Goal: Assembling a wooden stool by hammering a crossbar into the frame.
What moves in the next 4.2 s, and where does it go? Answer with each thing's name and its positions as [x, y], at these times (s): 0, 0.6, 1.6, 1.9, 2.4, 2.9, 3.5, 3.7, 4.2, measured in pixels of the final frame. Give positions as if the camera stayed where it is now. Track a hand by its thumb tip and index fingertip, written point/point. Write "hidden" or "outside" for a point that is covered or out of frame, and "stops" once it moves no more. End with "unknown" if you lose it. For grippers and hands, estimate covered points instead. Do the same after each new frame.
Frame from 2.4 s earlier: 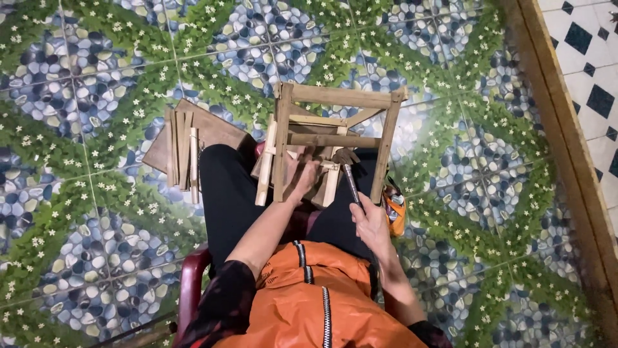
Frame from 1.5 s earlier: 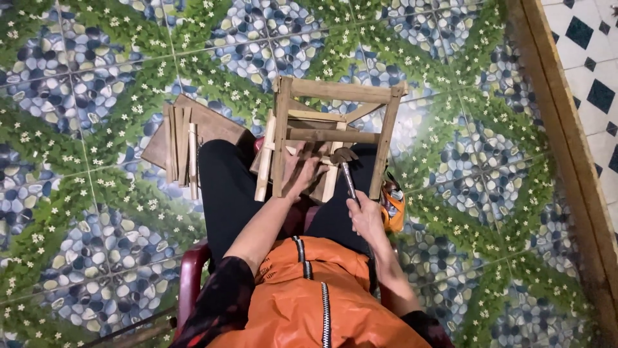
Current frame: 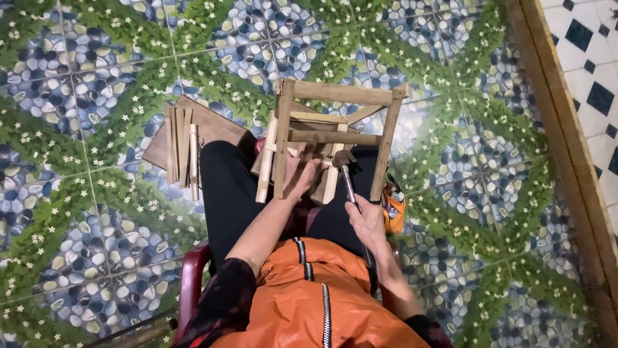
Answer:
left hand: [335, 161]/[326, 161] [332, 162]/[323, 161] [336, 161]/[326, 160] [337, 160]/[327, 159] [340, 158]/[330, 156] [331, 180]/[320, 151] [326, 182]/[320, 151] [326, 181]/[320, 151] [323, 172]/[320, 152]

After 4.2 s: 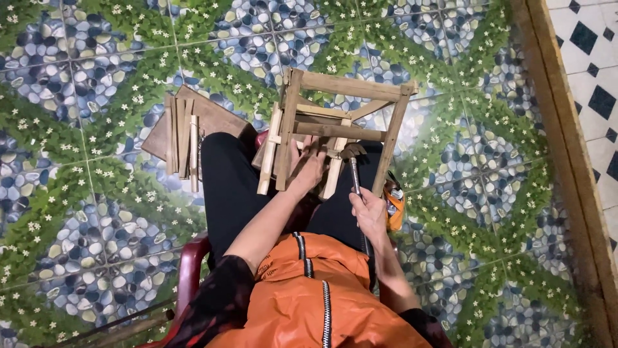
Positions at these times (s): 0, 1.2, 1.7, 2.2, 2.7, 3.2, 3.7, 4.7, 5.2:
left hand: [325, 168]/[323, 147] [315, 159]/[315, 153] [317, 158]/[316, 152] [318, 158]/[318, 156] [320, 162]/[322, 150] [328, 157]/[325, 147] [332, 155]/[325, 146] [328, 157]/[326, 145] [321, 158]/[323, 139]

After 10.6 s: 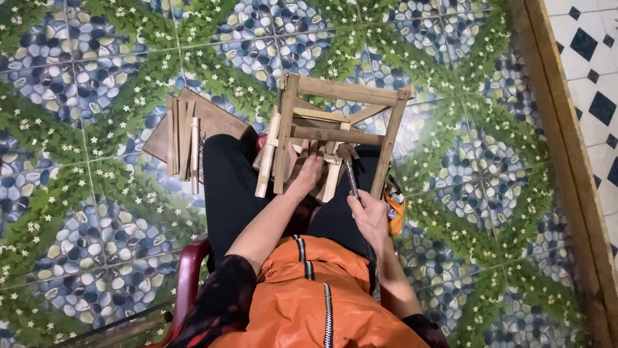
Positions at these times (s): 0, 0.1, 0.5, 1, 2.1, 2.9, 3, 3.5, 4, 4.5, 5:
left hand: [318, 159]/[324, 143] [318, 158]/[324, 143] [320, 163]/[326, 144] [316, 162]/[322, 145] [322, 164]/[317, 155] [319, 154]/[319, 154] [324, 155]/[322, 156] [330, 152]/[330, 153] [328, 175]/[321, 150] stops

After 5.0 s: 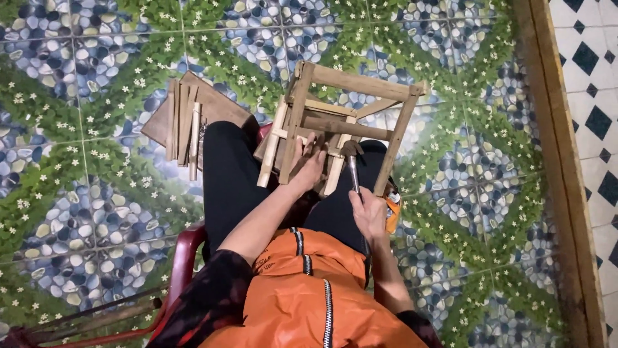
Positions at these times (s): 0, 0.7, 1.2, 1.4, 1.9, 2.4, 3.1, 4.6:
claw hammer with metal handle: [354, 175] [350, 174] [349, 176] [342, 181] [342, 184] [341, 184] [341, 185] [360, 168]
wooden stool frame: [338, 125] [338, 127] [342, 122] [344, 119] [342, 114] [332, 109] [333, 114] [331, 116]
left hand: [325, 176]/[325, 145] [328, 192]/[333, 182] [293, 162]/[282, 129] [290, 159]/[283, 121] [290, 141]/[283, 103] [276, 122]/[266, 90] [272, 126]/[262, 105] [322, 192]/[324, 153]
right hand: [353, 191]/[354, 190] [350, 192]/[350, 191] [349, 196]/[350, 195] [343, 200]/[345, 198] [343, 204]/[347, 201] [342, 203]/[350, 210] [341, 206]/[346, 201] [357, 189]/[357, 193]

